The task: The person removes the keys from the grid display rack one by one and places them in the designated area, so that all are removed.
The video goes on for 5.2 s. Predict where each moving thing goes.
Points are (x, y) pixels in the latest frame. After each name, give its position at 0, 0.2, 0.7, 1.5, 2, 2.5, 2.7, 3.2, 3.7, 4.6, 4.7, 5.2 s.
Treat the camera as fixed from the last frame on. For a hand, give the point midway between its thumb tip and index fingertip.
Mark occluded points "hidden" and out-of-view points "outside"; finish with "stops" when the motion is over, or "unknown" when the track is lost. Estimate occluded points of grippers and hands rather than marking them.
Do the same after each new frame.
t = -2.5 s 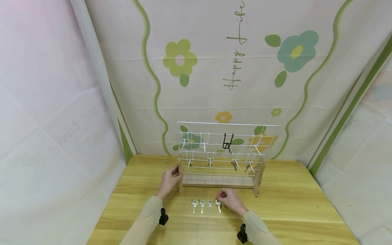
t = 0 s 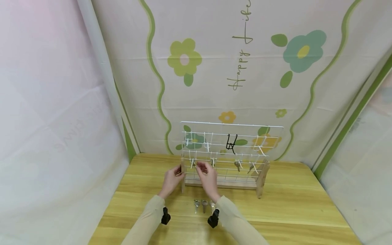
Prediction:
silver key: (193, 163) (193, 163) (193, 164) (193, 164) (191, 166) (192, 170) (192, 170) (191, 172) (192, 175) (216, 195) (219, 197) (227, 205)
right hand: (196, 166) (194, 165) (192, 164) (192, 165) (192, 168) (193, 168) (193, 167) (192, 169) (194, 173) (218, 192) (221, 195) (228, 202)

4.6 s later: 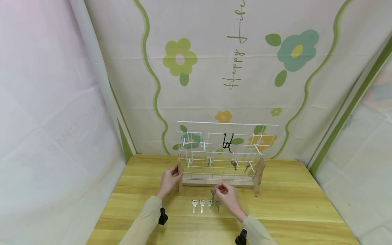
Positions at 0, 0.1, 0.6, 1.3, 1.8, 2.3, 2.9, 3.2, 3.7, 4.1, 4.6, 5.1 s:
silver key: (213, 194) (216, 196) (224, 204) stops
right hand: (215, 191) (218, 194) (226, 201) (226, 201) (227, 202) (227, 202) (227, 203) (226, 202) (218, 185) (213, 169) (211, 162) (210, 163)

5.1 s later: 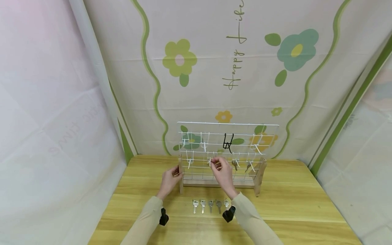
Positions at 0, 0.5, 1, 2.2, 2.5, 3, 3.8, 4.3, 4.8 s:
silver key: (209, 163) (208, 165) (207, 169) (227, 193) (232, 197) (235, 204) stops
right hand: (211, 163) (210, 167) (210, 169) (230, 192) (235, 197) (239, 202) (238, 204) (238, 196) (239, 175)

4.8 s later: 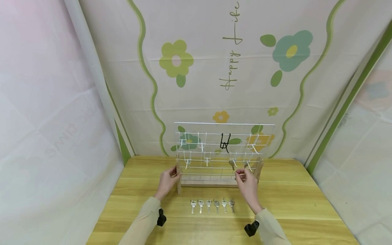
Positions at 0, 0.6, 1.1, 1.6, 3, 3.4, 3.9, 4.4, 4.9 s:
silver key: (232, 164) (232, 163) (231, 164) (231, 166) (233, 176) (237, 189) (241, 202) stops
right hand: (237, 175) (236, 166) (234, 163) (233, 165) (238, 175) (241, 187) (243, 198) (242, 201) (242, 202)

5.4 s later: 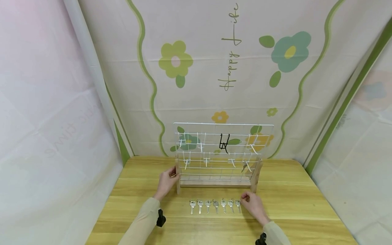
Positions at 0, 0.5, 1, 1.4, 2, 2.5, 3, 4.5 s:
silver key: (244, 167) (244, 167) (244, 167) (244, 167) (244, 168) (246, 174) (246, 175) (249, 202)
right hand: (243, 202) (247, 184) (251, 168) (250, 167) (249, 169) (250, 172) (253, 175) (252, 200)

